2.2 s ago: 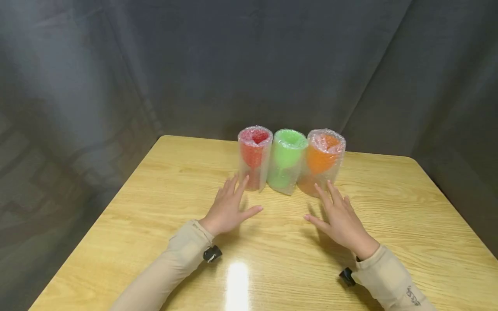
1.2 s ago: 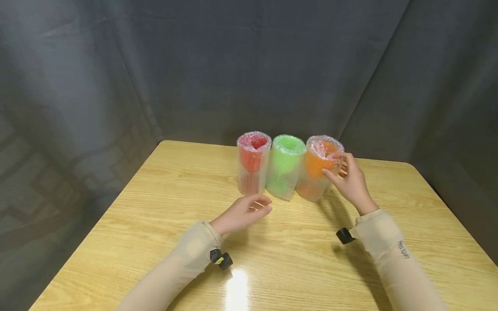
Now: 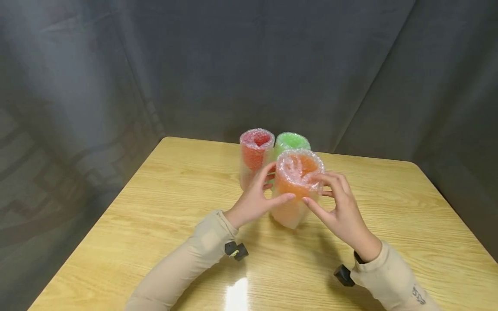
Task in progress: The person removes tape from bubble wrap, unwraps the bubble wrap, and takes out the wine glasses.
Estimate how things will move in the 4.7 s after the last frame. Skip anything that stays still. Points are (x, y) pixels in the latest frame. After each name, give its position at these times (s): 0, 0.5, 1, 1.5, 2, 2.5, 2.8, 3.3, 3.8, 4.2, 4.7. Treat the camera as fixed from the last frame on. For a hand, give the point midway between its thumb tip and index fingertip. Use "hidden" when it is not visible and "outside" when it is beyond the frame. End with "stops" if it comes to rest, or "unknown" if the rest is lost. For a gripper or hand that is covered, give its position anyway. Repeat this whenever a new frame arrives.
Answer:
orange plastic wine glass: (296, 191) (289, 201) (289, 201) (287, 200) (289, 206) (288, 204) (289, 201) (292, 199) stops
clear bubble wrap sheet: (296, 188) (289, 199) (290, 199) (287, 199) (289, 203) (288, 201) (289, 199) (293, 197) (294, 195) (292, 195) (293, 191)
left hand: (290, 179) (293, 185) (296, 187) (293, 187) (297, 193) (295, 191) (293, 190) (296, 187) stops
right hand: (313, 190) (309, 192) (307, 196) (310, 190) (298, 200) (301, 189) (308, 176) (313, 156) (312, 158) (311, 175) (320, 161)

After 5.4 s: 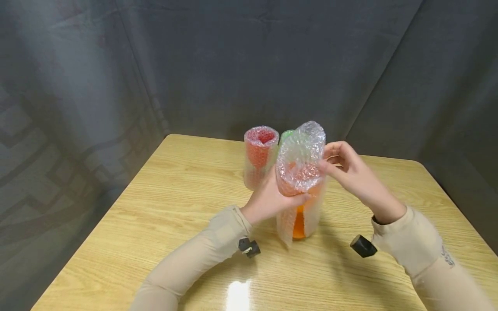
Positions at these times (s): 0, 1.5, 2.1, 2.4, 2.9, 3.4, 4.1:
orange plastic wine glass: (300, 194) (304, 191) (305, 191) (305, 191) (308, 199) (318, 214) (327, 218)
clear bubble wrap sheet: (300, 183) (305, 181) (306, 180) (306, 181) (312, 189) (323, 203) (331, 208)
left hand: (307, 178) (294, 174) (294, 176) (294, 178) (295, 185) (313, 199) (314, 203)
right hand: (325, 160) (327, 180) (328, 180) (329, 179) (337, 182) (346, 197) (356, 206)

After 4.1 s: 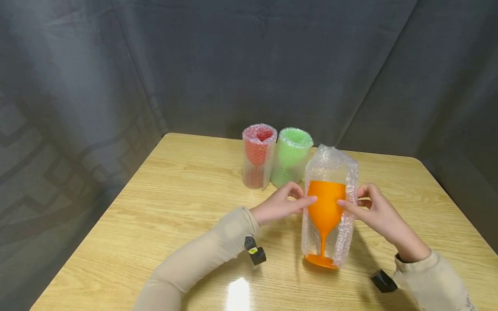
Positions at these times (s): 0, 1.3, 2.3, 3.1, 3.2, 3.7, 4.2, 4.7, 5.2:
orange plastic wine glass: (325, 215) (328, 220) (334, 223) (334, 223) (334, 223) (334, 223) (328, 221) stops
clear bubble wrap sheet: (329, 206) (338, 216) stops
left hand: (313, 201) (296, 203) (286, 208) stops
right hand: (355, 202) (376, 205) (383, 218) (383, 212) (383, 211) (355, 215) (334, 229) stops

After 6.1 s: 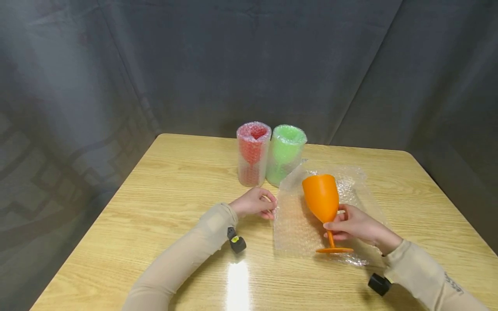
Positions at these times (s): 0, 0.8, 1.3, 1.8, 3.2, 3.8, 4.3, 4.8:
orange plastic wine glass: (324, 208) (329, 203) (330, 200) (332, 196) (340, 191) (345, 186) (346, 183) (347, 181)
right hand: (331, 221) (333, 210) (334, 207) (336, 203) (334, 205) (337, 198) (338, 194) (339, 191)

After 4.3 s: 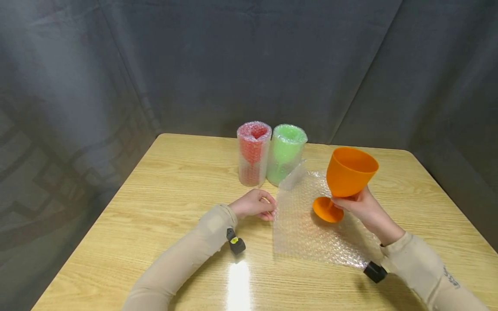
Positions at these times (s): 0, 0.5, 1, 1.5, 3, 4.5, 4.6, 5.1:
orange plastic wine glass: (346, 182) (348, 180) (348, 177) (349, 176) (349, 171) (348, 167) stops
right hand: (339, 193) (339, 191) (340, 189) (340, 186) (339, 181) (340, 176) stops

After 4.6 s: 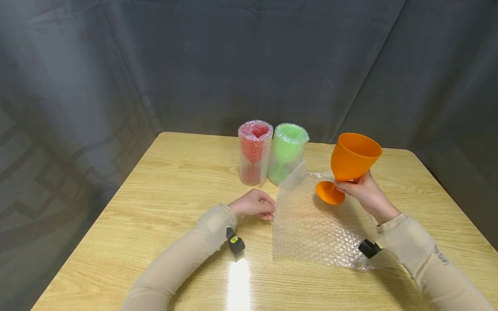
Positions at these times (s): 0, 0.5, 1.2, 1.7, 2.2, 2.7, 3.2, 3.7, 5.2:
orange plastic wine glass: (350, 167) (350, 164) (350, 162) (348, 161) (347, 160) (347, 159) stops
right hand: (342, 175) (341, 173) (341, 171) (341, 169) (340, 169) (339, 167) (339, 166) stops

